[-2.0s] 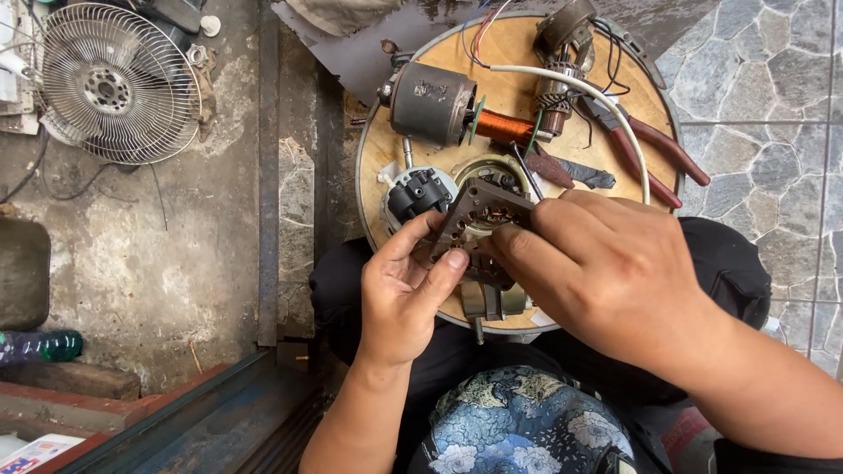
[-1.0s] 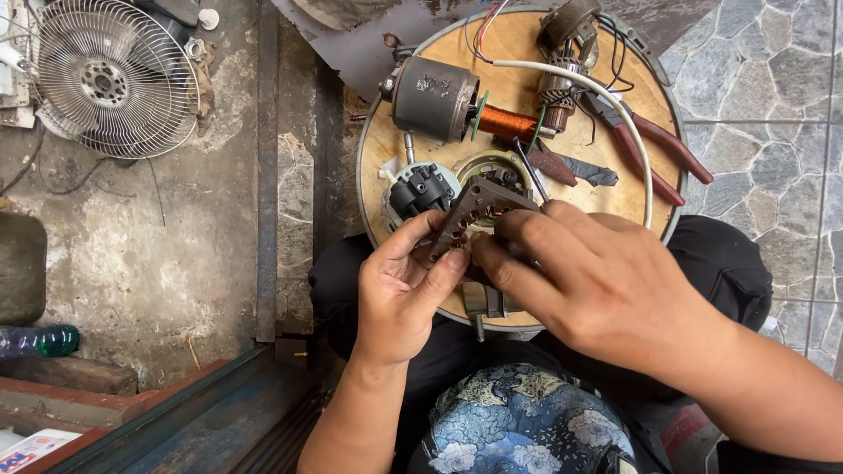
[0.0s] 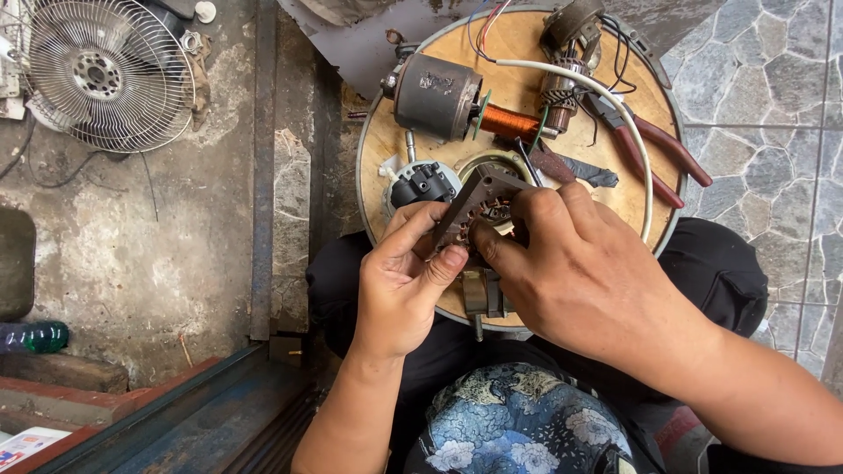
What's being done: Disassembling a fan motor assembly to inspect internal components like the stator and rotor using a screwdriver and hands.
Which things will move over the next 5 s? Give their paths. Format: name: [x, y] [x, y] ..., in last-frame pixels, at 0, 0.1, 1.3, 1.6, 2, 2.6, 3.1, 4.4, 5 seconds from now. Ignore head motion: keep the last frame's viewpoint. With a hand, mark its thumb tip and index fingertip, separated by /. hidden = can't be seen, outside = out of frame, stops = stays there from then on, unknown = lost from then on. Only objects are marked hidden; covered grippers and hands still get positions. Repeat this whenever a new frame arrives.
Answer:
left hand: [465, 256]/[458, 210] [464, 256]/[457, 210] [467, 255]/[459, 206] [468, 260]/[457, 207] [469, 259]/[456, 211] [457, 257]/[452, 210] [451, 250]/[443, 201] [464, 261]/[456, 208] [445, 246]/[436, 203]
right hand: [509, 261]/[495, 228] [508, 262]/[496, 231] [487, 225]/[478, 210] [484, 232]/[476, 211] [484, 240]/[474, 220] [508, 256]/[478, 219] [494, 261]/[476, 211] [480, 226]/[485, 214] [487, 236]/[474, 219]

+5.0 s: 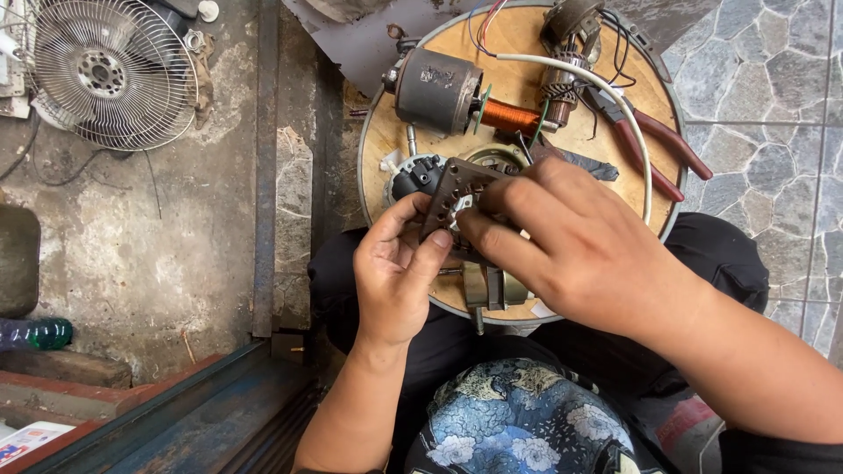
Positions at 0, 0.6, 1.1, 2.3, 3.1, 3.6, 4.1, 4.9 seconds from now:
left hand: [445, 241]/[436, 200] [445, 243]/[439, 198] [444, 236]/[441, 193] [458, 247]/[453, 195] [470, 247]/[456, 196] [468, 250]/[460, 198] [447, 242]/[439, 196] [438, 242]/[433, 191]
right hand: [486, 229]/[473, 213] [492, 254]/[463, 193] [507, 238]/[469, 218] [475, 213]/[489, 198] [495, 226]/[479, 209] [478, 233]/[481, 208] [507, 236]/[495, 220] [500, 264]/[463, 212]

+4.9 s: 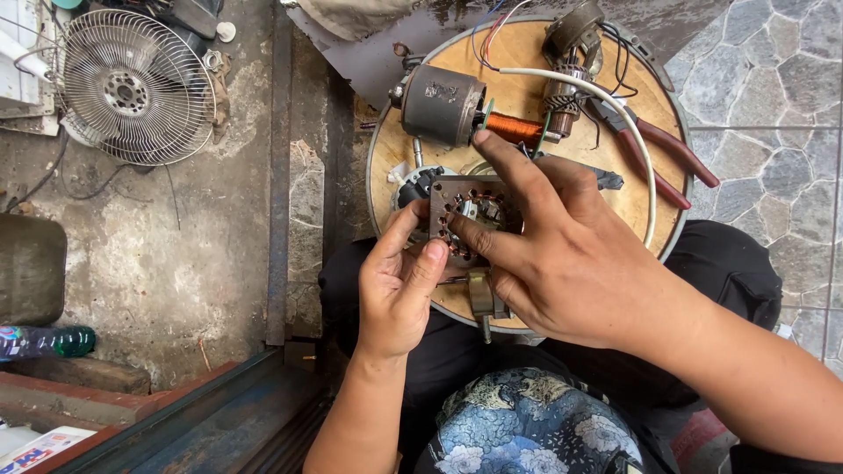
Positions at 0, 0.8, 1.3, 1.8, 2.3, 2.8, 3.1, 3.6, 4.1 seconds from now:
square dark metal stator core: [473, 221] [473, 220] [473, 221] [472, 209] [456, 192] [460, 194] [463, 198] [471, 200] [477, 220]
left hand: [439, 250]/[434, 200] [442, 254]/[434, 200] [440, 253]/[436, 201] [441, 248]/[432, 194] [424, 239]/[411, 187] [431, 242]/[422, 188] [430, 242]/[423, 189] [443, 242]/[435, 191] [442, 242]/[453, 195]
right hand: [500, 272]/[462, 221] [500, 250]/[474, 237] [490, 242]/[492, 226] [482, 224]/[493, 209] [487, 258]/[469, 212] [490, 226]/[481, 209] [480, 236]/[479, 216] [478, 251]/[464, 227] [472, 216]/[476, 198]

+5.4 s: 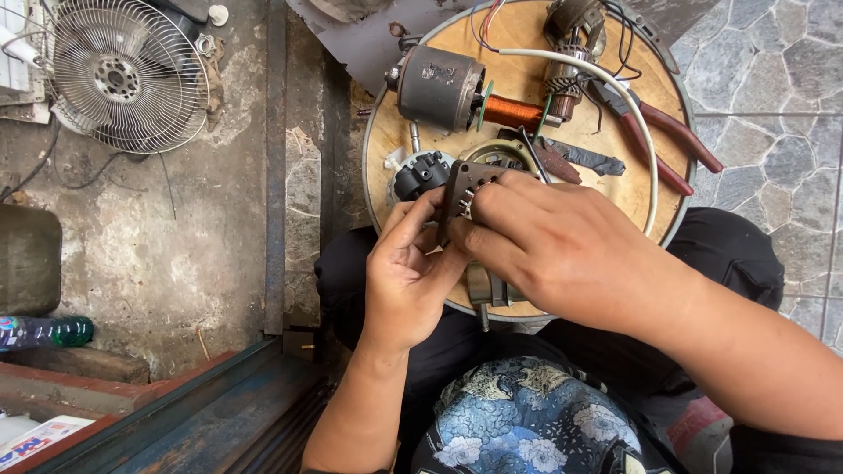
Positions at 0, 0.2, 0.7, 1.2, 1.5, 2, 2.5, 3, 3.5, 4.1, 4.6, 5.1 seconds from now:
left hand: [469, 249]/[453, 191] [469, 246]/[453, 193] [448, 241]/[439, 190] [449, 246]/[441, 191] [455, 252]/[446, 191] [457, 251]/[449, 191] [455, 238]/[442, 182] [457, 245]/[449, 185] [459, 243]/[444, 191] [461, 240]/[448, 187] [463, 243]/[452, 181] [457, 249]/[445, 190]
right hand: [480, 246]/[468, 225] [468, 221]/[474, 216] [487, 236]/[485, 222] [502, 250]/[465, 206] [508, 236]/[476, 207] [506, 225]/[487, 213] [481, 251]/[483, 233] [467, 210]/[483, 187] [466, 219]/[475, 185] [493, 209]/[495, 195] [486, 201]/[501, 193] [485, 223]/[495, 205]

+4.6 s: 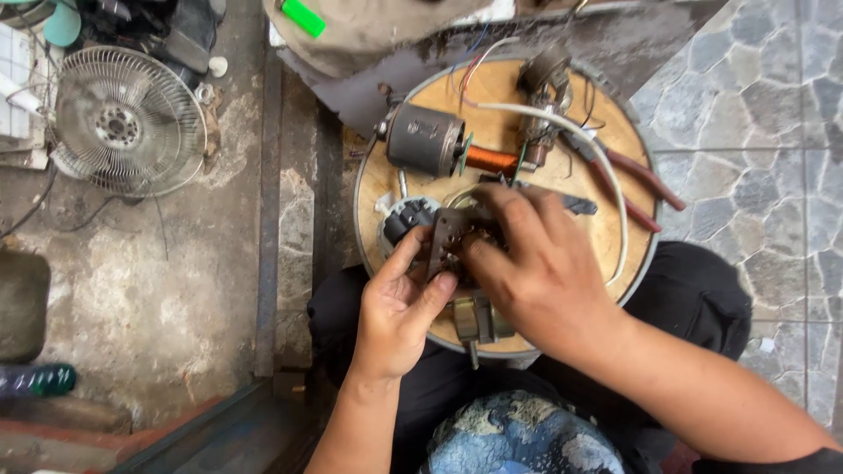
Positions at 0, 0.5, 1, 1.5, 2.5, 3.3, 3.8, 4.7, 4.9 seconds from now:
square dark metal stator core: [465, 252] [454, 254] [459, 248] [468, 241] [466, 231] [453, 226] [465, 192] [482, 201] [483, 199]
left hand: [450, 284]/[438, 226] [444, 290]/[432, 235] [452, 290]/[435, 234] [457, 279]/[438, 227] [454, 276]/[438, 222] [458, 258]/[430, 213] [445, 229]/[422, 182] [468, 243]/[447, 184] [469, 241]/[450, 185]
right hand: [469, 246]/[482, 240] [469, 265]/[477, 249] [478, 255]/[486, 246] [486, 250]/[492, 236] [461, 265]/[479, 261] [464, 257]/[475, 240] [489, 232]/[483, 212] [482, 208]/[514, 208] [485, 206]/[511, 198]

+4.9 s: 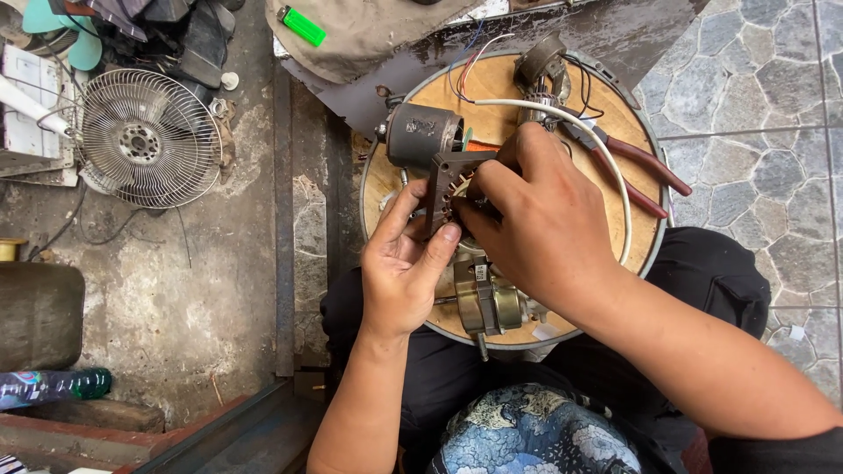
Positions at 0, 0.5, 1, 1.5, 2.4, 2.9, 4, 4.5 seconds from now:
square dark metal stator core: [465, 195] [465, 193] [461, 192] [466, 193] [467, 186] [457, 192] [454, 209] [446, 204]
left hand: [454, 236]/[433, 182] [456, 233]/[439, 185] [444, 233]/[425, 179] [447, 235]/[430, 181] [457, 233]/[436, 177] [463, 240]/[446, 183] [441, 244]/[418, 195] [434, 239]/[408, 192]
right hand: [467, 202]/[491, 192] [480, 202]/[492, 188] [474, 226]/[463, 211] [489, 219]/[482, 200] [473, 228]/[478, 221] [465, 225]/[468, 205] [482, 238]/[490, 227] [475, 245]/[478, 232]

